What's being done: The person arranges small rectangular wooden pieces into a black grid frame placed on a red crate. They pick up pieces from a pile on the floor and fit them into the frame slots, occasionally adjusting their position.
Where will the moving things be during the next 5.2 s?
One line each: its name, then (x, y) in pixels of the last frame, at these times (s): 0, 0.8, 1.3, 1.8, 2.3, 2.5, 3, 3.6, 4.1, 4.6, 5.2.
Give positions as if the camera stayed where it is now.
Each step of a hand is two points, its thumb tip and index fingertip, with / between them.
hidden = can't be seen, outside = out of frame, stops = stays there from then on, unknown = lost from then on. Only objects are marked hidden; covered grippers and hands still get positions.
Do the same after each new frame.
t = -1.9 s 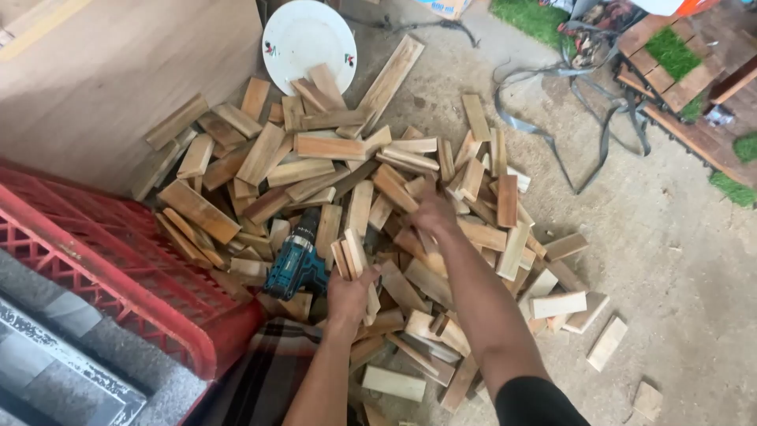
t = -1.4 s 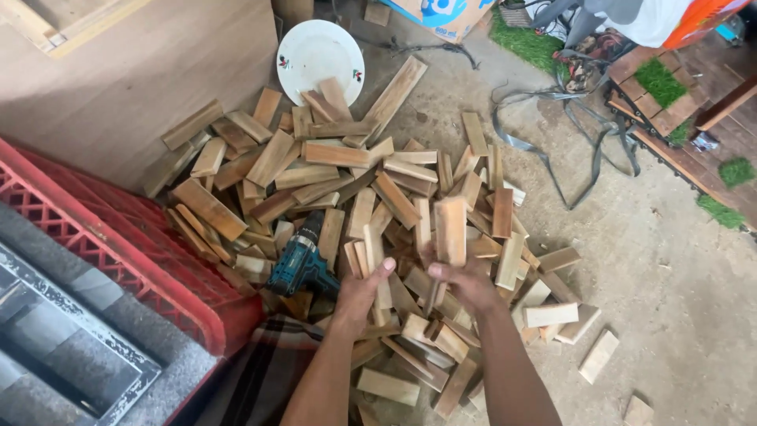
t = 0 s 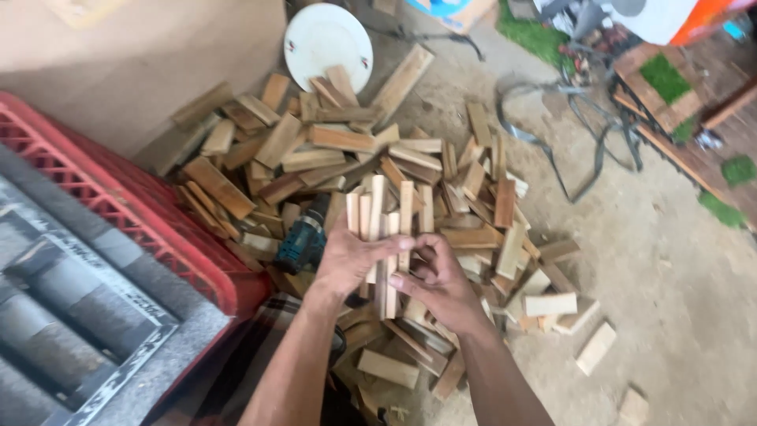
orange and cream wooden slat: (426, 213) outside outside outside outside outside hidden hidden hidden hidden hidden
tan wooden slat: (406, 222) outside outside hidden hidden hidden hidden outside outside outside outside
brown streaked wooden slat: (390, 266) outside outside outside outside outside outside outside outside outside outside
pale cream wooden slat: (376, 215) outside outside outside outside hidden hidden outside outside outside outside
reddish orange wooden slat: (364, 218) outside outside outside outside outside outside outside outside outside outside
orange wooden slat: (352, 217) outside outside outside outside hidden outside outside outside outside outside
left hand: (412, 243)/(385, 206) outside outside outside outside unknown
right hand: (393, 278)/(408, 247) outside outside outside outside outside outside outside (22, 267)/outside outside (18, 246)/outside

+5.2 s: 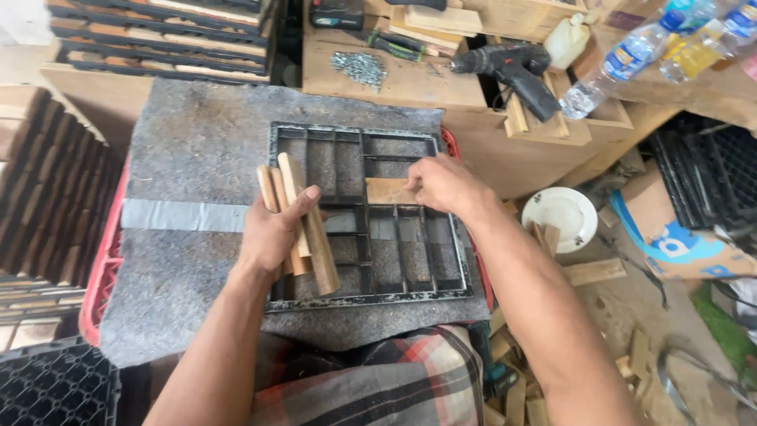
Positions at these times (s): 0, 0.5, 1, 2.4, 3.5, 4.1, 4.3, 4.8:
brown streaked wooden slat: (321, 248) (336, 235) (393, 181) (399, 168) stops
pale cream wooden slat: (292, 195) (312, 190) (306, 192) (369, 185) (398, 143) stops
reddish orange wooden slat: (280, 199) (294, 198) (289, 196) (316, 213) (324, 209) (410, 213) (401, 237) (388, 247)
orange wooden slat: (267, 193) (279, 189) (270, 181) (290, 198) (302, 202) (317, 211) (324, 195) (321, 204)
left hand: (334, 188)/(309, 197) (316, 178)/(314, 189) (301, 169)/(308, 180) (320, 181)/(324, 179) (320, 190)/(334, 169) (337, 201)/(339, 195) (338, 210)/(335, 198) (336, 207)/(329, 204)
right hand: (416, 201)/(404, 191) (336, 255)/(347, 211) (402, 215)/(399, 179) (377, 204)/(365, 183) (321, 245)/(341, 199) (424, 236)/(417, 201) (402, 236)/(421, 204) (367, 273)/(382, 238)

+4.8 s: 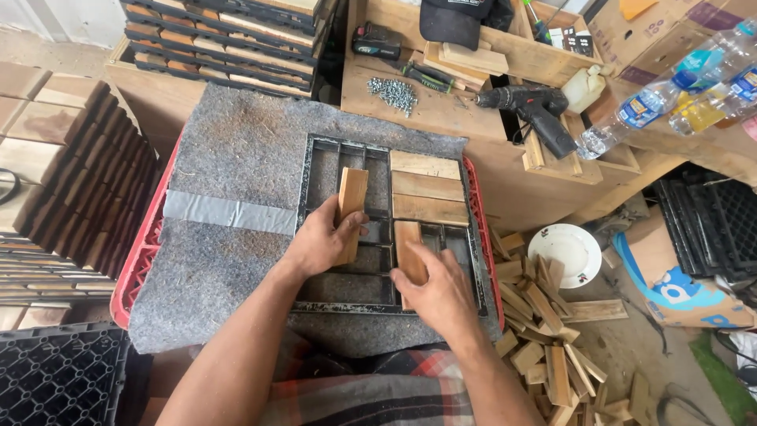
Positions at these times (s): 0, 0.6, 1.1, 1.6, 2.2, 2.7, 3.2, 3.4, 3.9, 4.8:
reddish orange wooden slat: (410, 260) (408, 260) (407, 261) (406, 263) (432, 231) (345, 304) hidden hidden hidden hidden
orange wooden slat: (351, 213) (351, 213) (356, 208) (352, 212) (342, 214) (210, 198) (224, 236) (326, 229) (369, 224) (339, 220)
left hand: (366, 217)/(358, 214) (365, 213)/(356, 213) (365, 212)/(359, 210) (361, 216)/(356, 215) (345, 204)/(355, 207) (194, 167)/(233, 188) (212, 212)/(269, 218) (323, 258)/(331, 219) (370, 242)/(374, 221) (312, 217)/(316, 200)
right hand: (390, 283)/(405, 251) (408, 304)/(405, 268) (406, 303)/(401, 261) (394, 315)/(387, 271) (446, 243)/(436, 227) (378, 312)/(365, 286) outside (314, 409)/(291, 354) (405, 338)/(390, 292) (370, 240)/(366, 236)

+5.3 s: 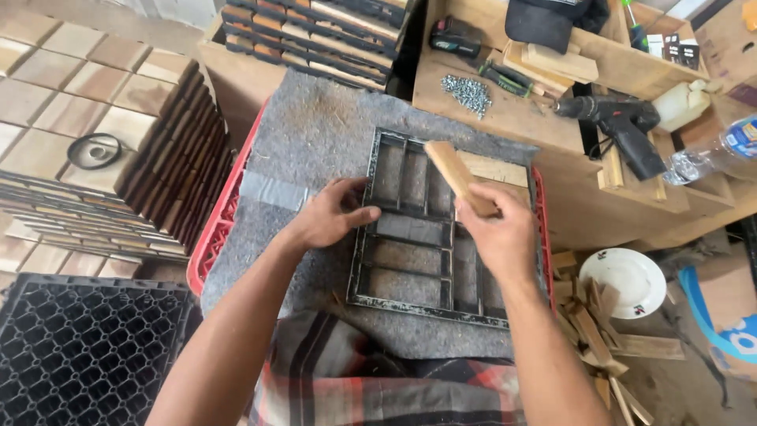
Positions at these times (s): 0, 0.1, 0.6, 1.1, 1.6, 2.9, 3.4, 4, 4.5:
orange wooden slat: (460, 178) (454, 174) (444, 186) (450, 179) (469, 173) (447, 178) (448, 179) (461, 193) (461, 193)
left hand: (379, 213)/(363, 183) (382, 217)/(366, 183) (384, 212)/(370, 185) (436, 174)/(435, 165) (437, 190)/(453, 179) (436, 193)/(439, 175) (442, 207)/(437, 186) (462, 229)/(468, 207) (606, 332)/(617, 320)
right hand: (457, 209)/(469, 192) (439, 197)/(457, 189) (437, 222)/(440, 200) (450, 216)/(454, 199) (473, 207)/(483, 180) (448, 216)/(448, 196) (458, 212)/(456, 199) (590, 397)/(585, 386) (545, 351)/(563, 336)

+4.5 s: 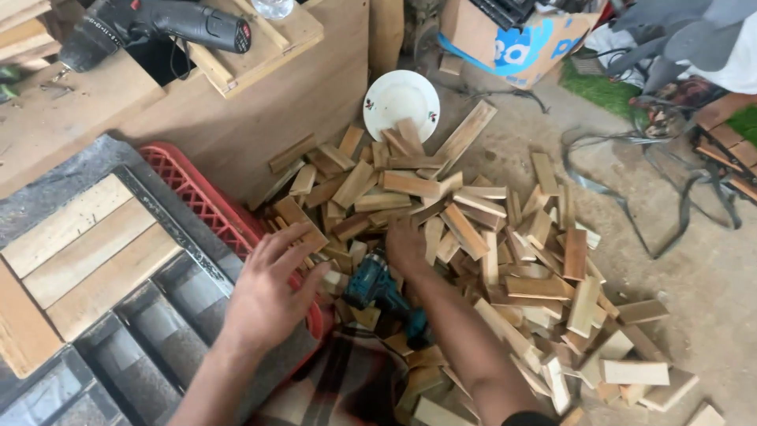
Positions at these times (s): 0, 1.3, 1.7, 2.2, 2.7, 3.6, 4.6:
light beige wooden slat: hidden hidden hidden hidden hidden (365, 174) outside
golden wooden slat: hidden hidden hidden hidden hidden (315, 161) outside
left hand: (325, 264)/(324, 240) (308, 249)/(304, 247) (311, 248)/(306, 245) (310, 248)/(309, 247) (308, 257)/(304, 254) (283, 239)/(264, 217) outside
right hand: (393, 243)/(393, 216) (371, 211)/(356, 195) (363, 220)/(344, 198) (357, 246)/(343, 214) (368, 236)/(361, 206) (333, 187)/(352, 137) outside

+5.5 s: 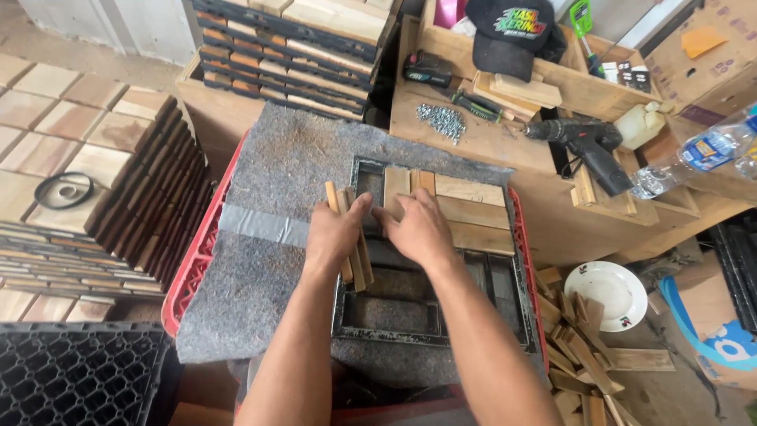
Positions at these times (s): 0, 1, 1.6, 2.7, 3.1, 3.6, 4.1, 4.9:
grayish brown wooden slat: (361, 245) (367, 243) (398, 222) (371, 194) (382, 192) stops
olive brown wooden slat: (354, 257) (355, 253) (376, 239) (348, 243) (356, 260) (389, 240) (397, 238) (396, 251)
golden wooden slat: (334, 204) (334, 195) (354, 200) (315, 186) (318, 199) (345, 201) (336, 233) (365, 247)
left hand: (373, 196)/(346, 211) (375, 182)/(354, 198) (389, 179)/(378, 194) (354, 188)/(343, 193) (361, 188)/(354, 198) (352, 183)/(383, 186) (366, 222)/(352, 219) (360, 267)/(349, 256)
right hand: (377, 213)/(396, 202) (447, 232)/(433, 202) (394, 249)/(400, 215) (370, 230)/(373, 208) (383, 236)/(385, 214) (398, 288)/(411, 235) (427, 279)/(430, 241) (428, 277)/(429, 249)

